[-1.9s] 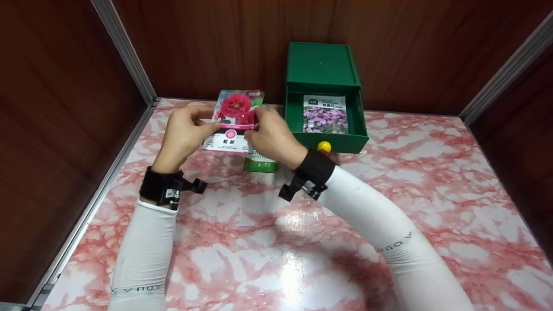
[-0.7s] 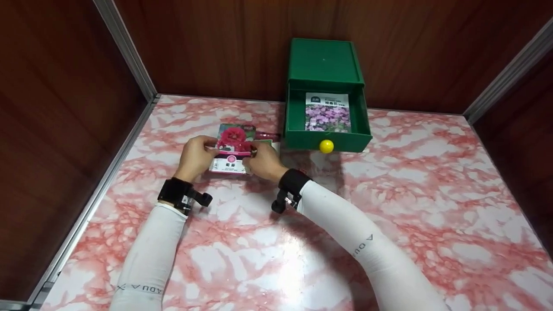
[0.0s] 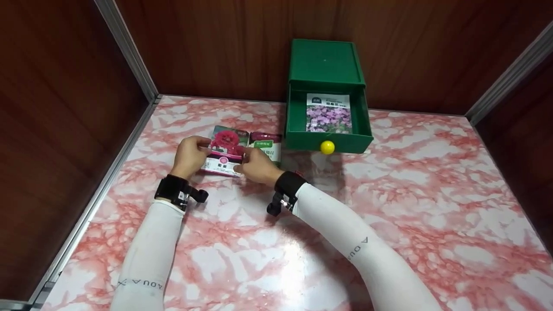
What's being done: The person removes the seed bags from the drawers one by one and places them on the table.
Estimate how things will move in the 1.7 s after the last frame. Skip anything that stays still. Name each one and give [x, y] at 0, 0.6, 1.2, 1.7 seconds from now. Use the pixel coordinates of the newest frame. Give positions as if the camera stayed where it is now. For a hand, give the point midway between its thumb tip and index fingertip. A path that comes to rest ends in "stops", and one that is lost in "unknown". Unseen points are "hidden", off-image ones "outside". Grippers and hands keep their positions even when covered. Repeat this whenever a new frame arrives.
left hand: [214, 143] [216, 142] [225, 125] [248, 104]
right hand: [240, 155] [241, 157] [245, 152] [305, 108]

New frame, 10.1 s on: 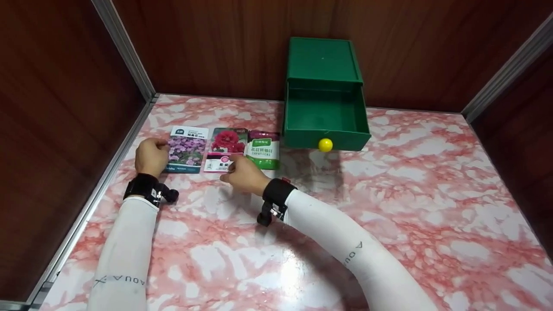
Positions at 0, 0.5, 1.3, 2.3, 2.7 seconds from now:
left hand: [173, 142] [173, 141] [200, 113] [277, 79] [287, 74]
right hand: [229, 165] [231, 164] [256, 162] [323, 158] [331, 147]

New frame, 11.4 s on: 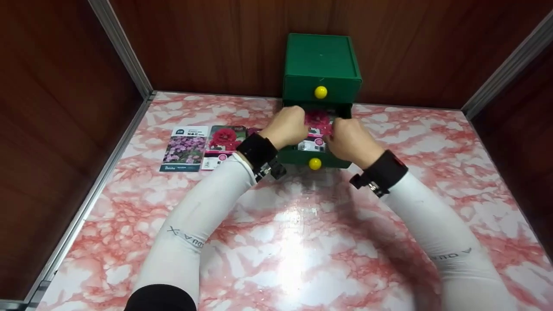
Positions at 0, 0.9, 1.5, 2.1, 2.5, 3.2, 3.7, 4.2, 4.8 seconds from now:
red flower seed packet: [316, 130] [316, 129] [319, 126] [331, 131] [354, 138] [395, 146] [382, 155] [371, 158] [366, 157]
left hand: [307, 126] [310, 136] [304, 126] [316, 138] [340, 141] [382, 163] [382, 175] [375, 180] [368, 179]
right hand: [336, 134] [336, 136] [341, 117] [352, 122] [376, 131] [415, 137] [400, 149] [386, 154] [381, 154]

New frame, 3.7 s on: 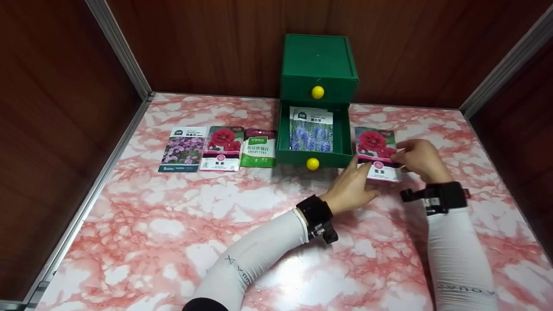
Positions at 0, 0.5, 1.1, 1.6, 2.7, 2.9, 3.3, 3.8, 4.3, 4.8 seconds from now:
red flower seed packet: [377, 154] [367, 158] [361, 156] [360, 157] [358, 144] stops
left hand: [379, 174] [372, 179] [365, 179] [364, 176] [355, 153] [321, 125] [308, 128] [309, 144] [311, 142] [312, 139]
right hand: [397, 149] [384, 153] [379, 154] [378, 152] [376, 128] [361, 124] [332, 129] [331, 139] stops

